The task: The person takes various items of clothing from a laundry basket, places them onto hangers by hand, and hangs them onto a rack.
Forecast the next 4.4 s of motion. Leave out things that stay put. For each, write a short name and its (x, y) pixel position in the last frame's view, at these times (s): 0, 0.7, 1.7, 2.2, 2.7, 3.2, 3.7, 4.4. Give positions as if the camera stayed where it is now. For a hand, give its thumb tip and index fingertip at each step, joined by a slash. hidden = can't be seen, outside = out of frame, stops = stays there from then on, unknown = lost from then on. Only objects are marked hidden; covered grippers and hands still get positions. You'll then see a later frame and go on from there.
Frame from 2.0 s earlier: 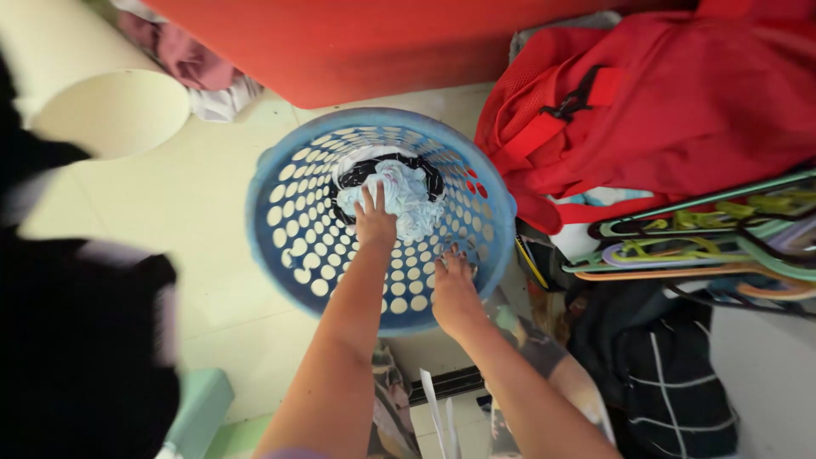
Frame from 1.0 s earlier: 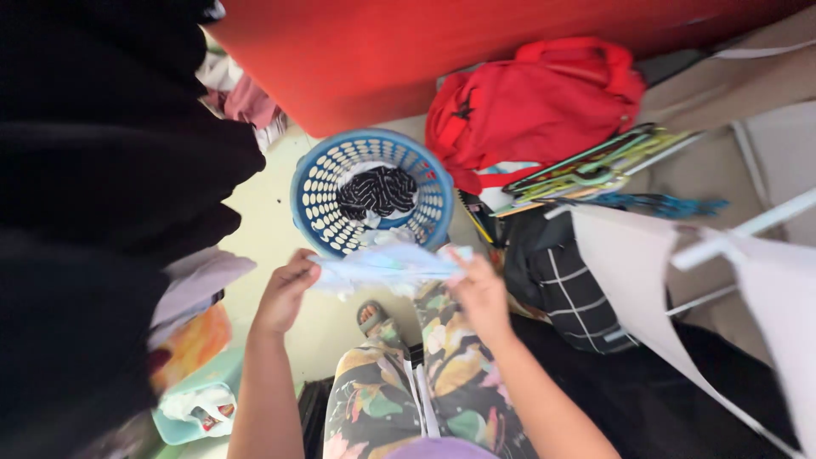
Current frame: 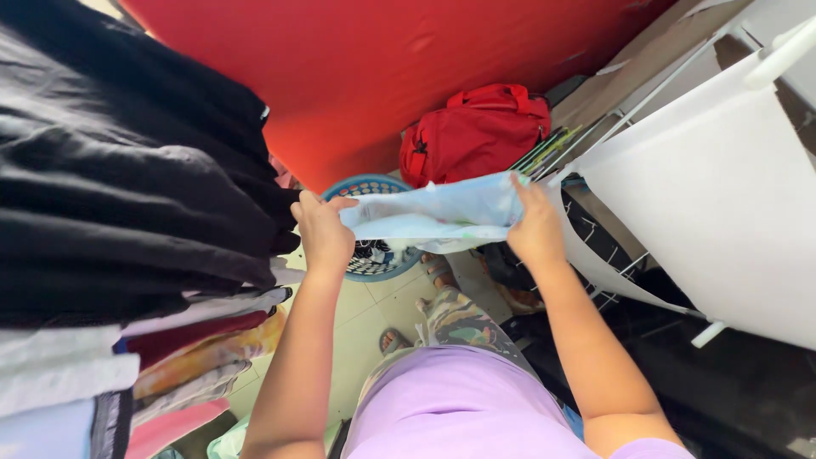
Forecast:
light blue garment: (431, 214) (427, 196) (412, 164) (421, 195) (374, 197) (361, 228) (342, 245) (374, 226)
black plastic hanger: hidden hidden hidden hidden (402, 183) (404, 147) (362, 187) (386, 208)
left hand: (340, 230)/(352, 207) (438, 187)/(447, 188) (449, 169)/(455, 157) (401, 182)/(400, 174) (344, 176)/(345, 143) (336, 199)/(339, 172) (274, 229)/(280, 213) (262, 226)/(280, 208)
right hand: (521, 219)/(506, 174) (481, 201)/(477, 196) (515, 192)/(523, 185) (511, 168)/(512, 161) (459, 191)/(449, 185) (405, 228)/(392, 220) (399, 191)/(394, 187) (465, 211)/(444, 191)

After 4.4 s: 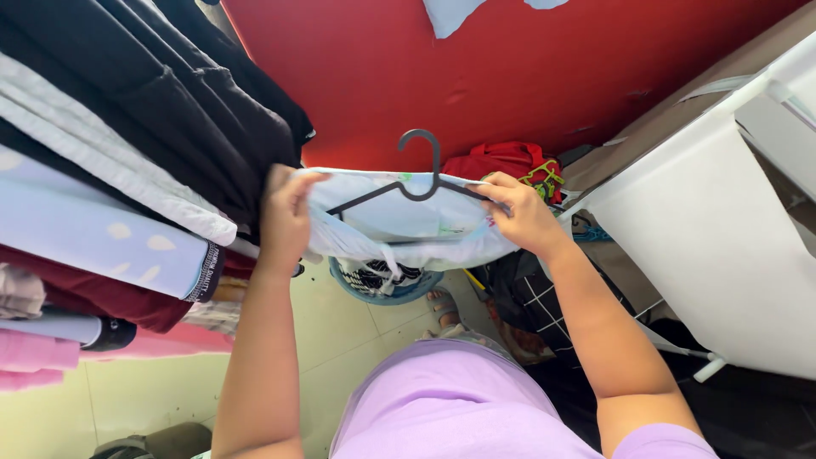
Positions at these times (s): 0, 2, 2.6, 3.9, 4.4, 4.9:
light blue garment: (402, 219) outside (258, 116) stops
black garment with white stripes: (376, 274) (376, 274) (376, 274) (392, 268) (383, 275) (426, 216)
left hand: (315, 194)/(334, 180) outside (354, 191)/(323, 152) (388, 287)/(392, 284) (369, 277)/(384, 283) (378, 232)/(382, 232)
right hand: (483, 206)/(468, 187) outside (343, 176)/(317, 150) (394, 286)/(408, 273) (402, 315)/(403, 316) (466, 237)/(460, 224)

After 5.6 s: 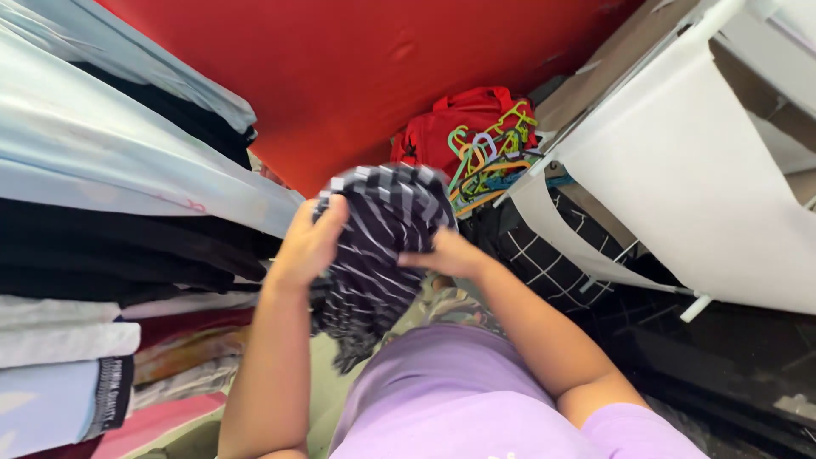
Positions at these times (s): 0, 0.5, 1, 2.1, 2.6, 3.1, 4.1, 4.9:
black garment with white stripes: (376, 249) (385, 202) (401, 184) (416, 239) (395, 226) (411, 174) (393, 193) (387, 230)
black plastic hanger: hidden hidden hidden (507, 162) (507, 162) (507, 168) (463, 133) (380, 200)
left hand: (340, 200)/(340, 227) (286, 178)/(299, 172) (321, 133)/(365, 111) (394, 194)/(389, 204) (351, 219)/(362, 208) (415, 181)/(428, 160) (390, 188)/(395, 165) (297, 272)/(307, 240)
right hand: (403, 263)/(401, 228) (472, 214)/(464, 225) (396, 268)/(388, 247) (433, 249)/(433, 232) (481, 228)/(455, 208) (477, 184)/(484, 178) (400, 184)/(393, 171) (474, 199)/(456, 181)

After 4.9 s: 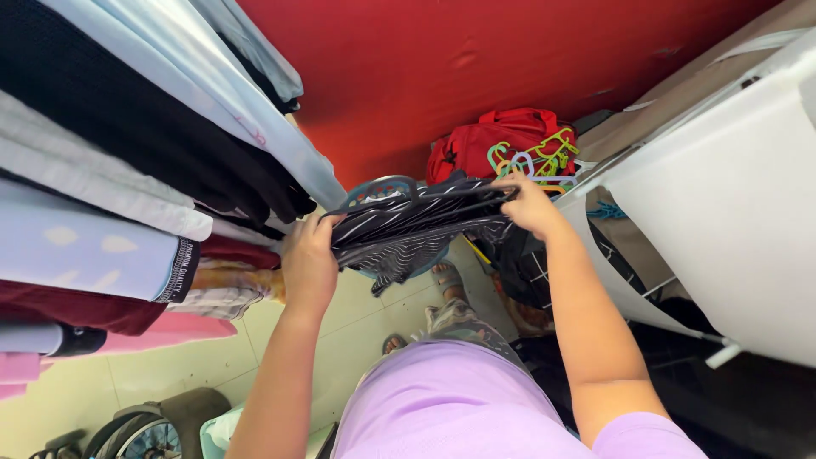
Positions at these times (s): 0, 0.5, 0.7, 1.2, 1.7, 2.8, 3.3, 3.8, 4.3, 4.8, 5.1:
black garment with white stripes: (414, 227) (416, 227) (421, 226) (466, 218) (465, 219) outside (269, 115) stops
white collared shirt: (389, 236) (389, 236) (389, 236) (389, 236) (389, 236) (389, 236) (389, 236) (389, 236) (395, 248) (392, 229) (414, 221)
black plastic hanger: (414, 195) (414, 182) (441, 175) (500, 159) (504, 135) hidden hidden hidden hidden hidden hidden
left hand: (326, 245)/(343, 215) (317, 215)/(337, 190) (330, 193)/(353, 169) (381, 173)/(386, 155) (417, 130)/(396, 66) outside (416, 246)/(413, 230) (410, 252)/(411, 260) (397, 251)/(398, 249) (403, 274)/(394, 257) (403, 222)/(406, 215)
right hand: (506, 212)/(491, 191) (494, 227)/(492, 177) (512, 204)/(511, 194) (603, 201)/(604, 185) (597, 187)/(599, 178) unknown

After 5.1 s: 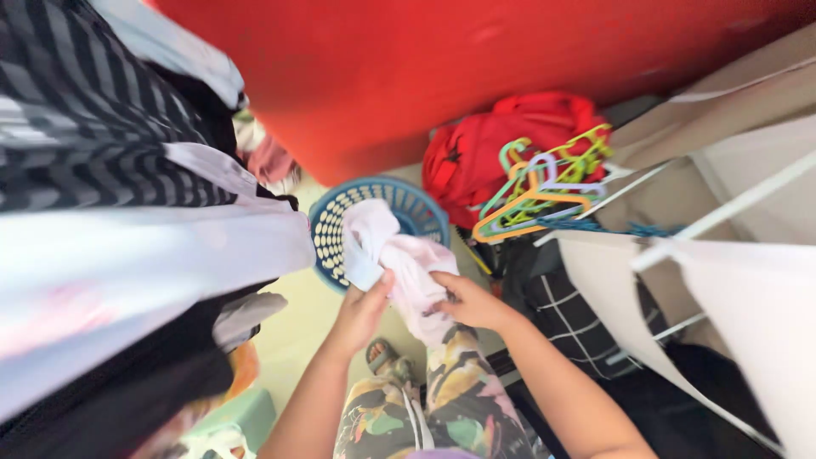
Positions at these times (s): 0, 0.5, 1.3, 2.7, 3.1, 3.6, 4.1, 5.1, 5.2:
white collared shirt: (402, 261) (442, 323) (451, 293) (450, 212) (457, 228) (466, 207) (453, 199) (360, 386) (361, 403)
orange plastic hanger: (532, 207) (532, 207) (532, 207) (491, 221) (525, 201) (538, 217) (526, 193) (361, 369) (330, 399)
left hand: (386, 271)/(392, 254) (391, 310)/(398, 323) (404, 283)/(405, 277) (453, 243)/(445, 212) (461, 267)/(460, 226) (478, 242)/(479, 206) (464, 236)/(460, 199) outside/(227, 428) outside/(214, 434)
right hand: (433, 309)/(420, 277) (511, 341)/(534, 286) (486, 303)/(506, 284) (486, 222)/(502, 214) (525, 203)/(539, 186) (514, 209)/(524, 200) (487, 205)/(503, 184) (448, 338)/(419, 328) (455, 387)/(412, 369)

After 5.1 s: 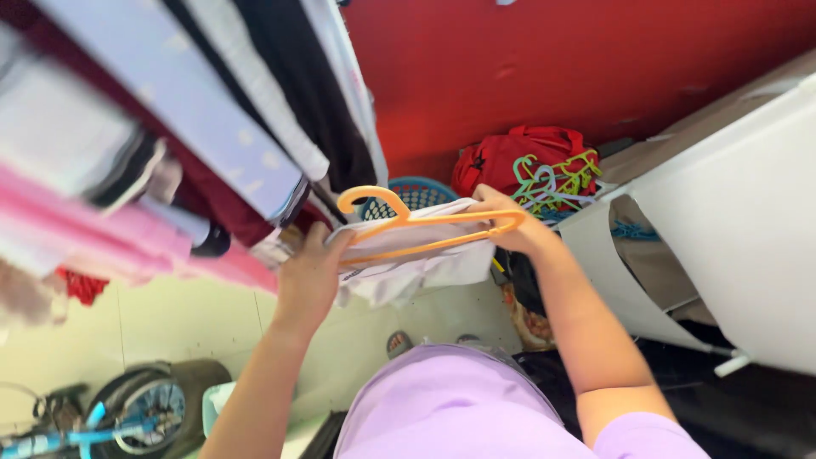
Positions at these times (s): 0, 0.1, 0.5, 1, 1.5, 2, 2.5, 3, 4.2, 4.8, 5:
white collared shirt: (414, 255) (416, 259) (441, 268) (441, 279) (454, 301) (455, 321) (437, 340) (451, 301) (406, 234) (417, 249) (416, 242)
orange plastic hanger: (421, 229) (404, 236) (429, 256) (433, 255) (455, 267) (436, 290) (458, 255) (448, 227) (368, 172) (402, 174) (403, 171)
left hand: (332, 256)/(349, 234) (327, 260)/(339, 240) (349, 266)/(347, 251) (353, 285)/(353, 269) (388, 291)/(386, 284) (420, 328)/(414, 278) (268, 342)/(283, 329) (390, 302)/(372, 300) (413, 283)/(367, 245) (416, 280)/(410, 258) (418, 276)/(408, 265)
right hand: (474, 227)/(456, 217) (479, 237)/(455, 219) (522, 248)/(476, 227) (540, 253)/(491, 232) (531, 296)/(516, 278) (508, 286)/(481, 270) (516, 260)/(490, 244) (487, 233)/(473, 217) (431, 233)/(423, 212) (429, 264)/(420, 245) (426, 260)/(411, 243)

